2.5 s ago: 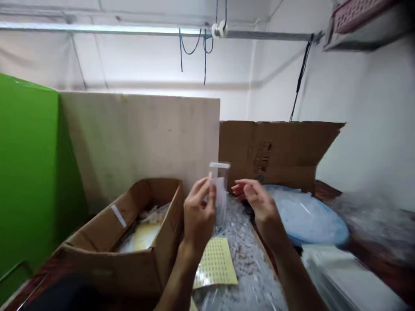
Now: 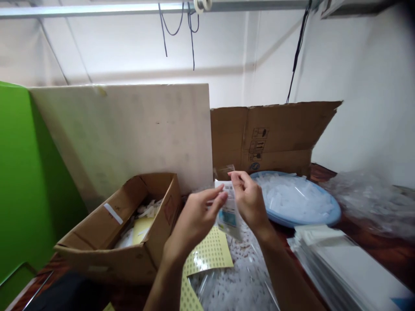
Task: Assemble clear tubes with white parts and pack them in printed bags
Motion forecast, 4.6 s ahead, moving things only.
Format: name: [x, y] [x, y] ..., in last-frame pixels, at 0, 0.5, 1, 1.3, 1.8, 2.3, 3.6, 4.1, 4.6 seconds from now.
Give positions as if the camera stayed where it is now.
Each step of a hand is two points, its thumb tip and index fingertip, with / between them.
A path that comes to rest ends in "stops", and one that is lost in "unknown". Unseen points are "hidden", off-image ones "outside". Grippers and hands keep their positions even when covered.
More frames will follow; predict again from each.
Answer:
printed clear bag with blue and white card: [228, 207] [215, 200] [215, 199] [213, 179] [213, 165] [217, 164] [217, 165] [213, 170] [229, 183]
left hand: [223, 194]/[227, 189] [207, 181]/[208, 182] [206, 183]/[204, 179] [200, 179]/[200, 179] [207, 183]/[203, 183] [208, 182]/[204, 187] [221, 184]/[217, 177] [208, 181]/[214, 188] [218, 186]/[219, 185]
right hand: [234, 173]/[227, 176] [231, 174]/[231, 175] [228, 179]/[228, 179] [228, 179]/[226, 181] [234, 178]/[234, 180] [236, 177]/[238, 183] [237, 181]/[240, 188] [243, 175]/[241, 183] [241, 180]/[234, 186]

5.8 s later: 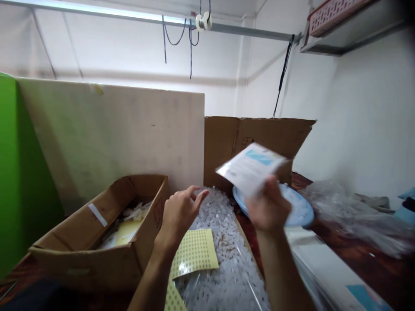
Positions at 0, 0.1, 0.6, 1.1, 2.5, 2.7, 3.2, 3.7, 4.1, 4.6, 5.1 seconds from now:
printed clear bag with blue and white card: [252, 168] [400, 168] hidden hidden hidden hidden hidden hidden hidden hidden hidden
clear plastic tube: hidden hidden hidden [268, 205] [218, 198] [215, 200] [231, 185] [229, 186] [214, 190] stops
small white plastic part: hidden hidden hidden hidden [210, 197] [210, 200] [224, 182] [223, 183] [208, 187] [207, 189] [206, 185]
small translucent cap: hidden hidden hidden hidden hidden hidden hidden [210, 218] [204, 188] [204, 188] [204, 183]
left hand: [207, 192]/[202, 193] [203, 189]/[199, 197] [213, 199]/[207, 213] [237, 275]/[239, 256] [215, 195]/[212, 198] [215, 198]/[212, 200] [211, 221]/[219, 217] [212, 220]/[215, 223] [203, 186]/[199, 187] [208, 193]/[204, 186] [208, 189]/[204, 179]
right hand: [265, 175]/[259, 171] [295, 172]/[279, 169] [274, 181]/[269, 186] [259, 202]/[260, 204] [215, 198]/[217, 201] [213, 198]/[216, 201] [228, 183]/[224, 183] [226, 184]/[224, 184] [216, 191]/[212, 189] [218, 182]/[215, 188] [220, 181]/[216, 189]

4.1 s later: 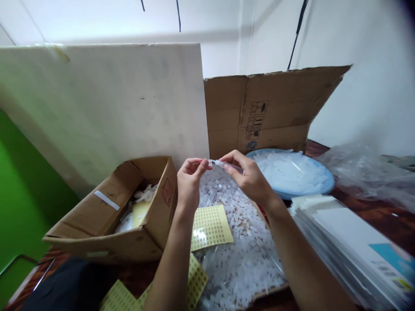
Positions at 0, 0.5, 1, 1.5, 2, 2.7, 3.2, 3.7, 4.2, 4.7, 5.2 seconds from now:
clear plastic tube: [222, 164] [222, 167] [223, 163] [222, 172] [208, 175] [203, 183] [249, 160] [232, 177] [234, 168] stops
small white plastic part: [215, 162] [213, 163] [213, 159] [214, 171] [200, 172] [197, 183] [242, 170] hidden hidden hidden hidden
small translucent cap: [210, 162] [210, 163] [209, 157] hidden hidden hidden [240, 173] hidden hidden hidden hidden
yellow sticker sheet: [209, 227] [209, 227] [209, 227] [209, 227] [209, 227] [209, 227] [212, 228] [211, 203] [216, 190] stops
left hand: [208, 161]/[204, 162] [215, 167]/[209, 160] [215, 163]/[209, 152] [213, 160]/[197, 139] [201, 164]/[185, 143] [162, 155]/[175, 165] [228, 216]/[222, 205] [219, 186]/[221, 188] [222, 169]/[222, 170] stops
right hand: [224, 165]/[220, 163] [227, 154]/[223, 162] [229, 153]/[225, 162] [222, 158]/[216, 171] [208, 167]/[208, 176] [203, 179]/[208, 186] [248, 143]/[247, 155] [220, 180]/[227, 184] [218, 173]/[220, 175] stops

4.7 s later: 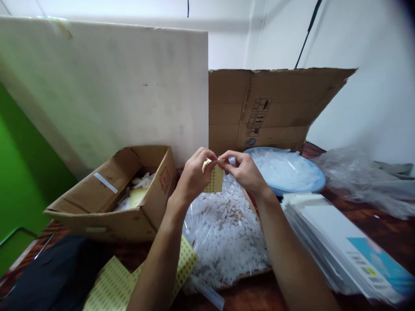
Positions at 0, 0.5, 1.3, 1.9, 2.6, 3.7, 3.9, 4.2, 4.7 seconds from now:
left hand: [216, 161]/[217, 163] [217, 162]/[218, 163] [218, 159]/[220, 161] [219, 160]/[219, 162] [219, 158]/[221, 160] [217, 158]/[217, 161] [220, 158]/[219, 163] [224, 161]/[224, 167] [225, 160]/[224, 166]

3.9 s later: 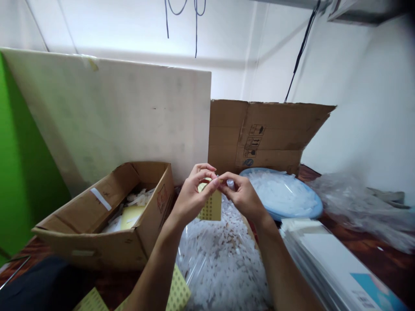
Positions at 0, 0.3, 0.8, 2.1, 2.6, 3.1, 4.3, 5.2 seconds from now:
printed clear bag with blue and white card: [338, 262] [338, 262] [338, 262] [338, 262] [338, 262] hidden [194, 208] [194, 191]
clear plastic tube: [230, 183] [229, 186] [228, 187] [253, 184] [296, 186] [339, 167] [222, 203] [230, 182]
yellow sticker sheet: [210, 202] [213, 195] [215, 197] [196, 228] [192, 237] stops
white adhesive backing strip: hidden hidden hidden hidden hidden hidden [234, 170] [214, 160]
left hand: [220, 180]/[219, 185] [224, 183]/[223, 189] [225, 183]/[224, 188] [220, 200]/[218, 196] [292, 244]/[290, 246] unknown
right hand: [214, 185]/[214, 187] [216, 185]/[213, 191] [216, 186]/[213, 191] [251, 177]/[239, 173] [302, 173]/[288, 176] [324, 164]/[313, 154] [232, 195]/[219, 196] [235, 180]/[232, 180]

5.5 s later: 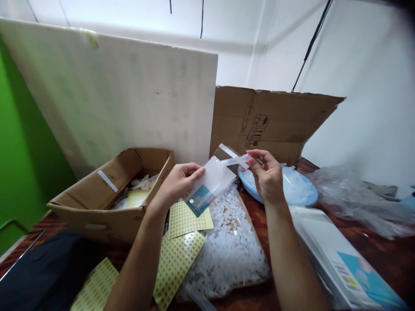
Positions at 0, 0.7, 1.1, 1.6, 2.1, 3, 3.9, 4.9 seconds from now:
printed clear bag with blue and white card: [213, 181] [215, 158] [240, 155] [236, 201] [236, 200] [242, 192] [229, 179] [210, 199]
clear plastic tube: [234, 161] [215, 177] hidden hidden hidden hidden hidden hidden
white adhesive backing strip: [231, 153] [217, 129] [235, 139] [218, 164] [212, 170] [189, 160] hidden hidden
left hand: [208, 171]/[207, 179] [200, 158]/[201, 158] [229, 178]/[233, 177] [216, 167]/[220, 163] [210, 171]/[212, 171] [177, 156]/[175, 156] [214, 175]/[215, 165] [210, 165]/[208, 166]
right hand: [248, 159]/[249, 154] [238, 161]/[236, 154] [230, 160]/[218, 157] [216, 169]/[209, 173] [214, 175]/[209, 181] [235, 161]/[224, 163] [236, 156]/[230, 162] [231, 160]/[230, 168]

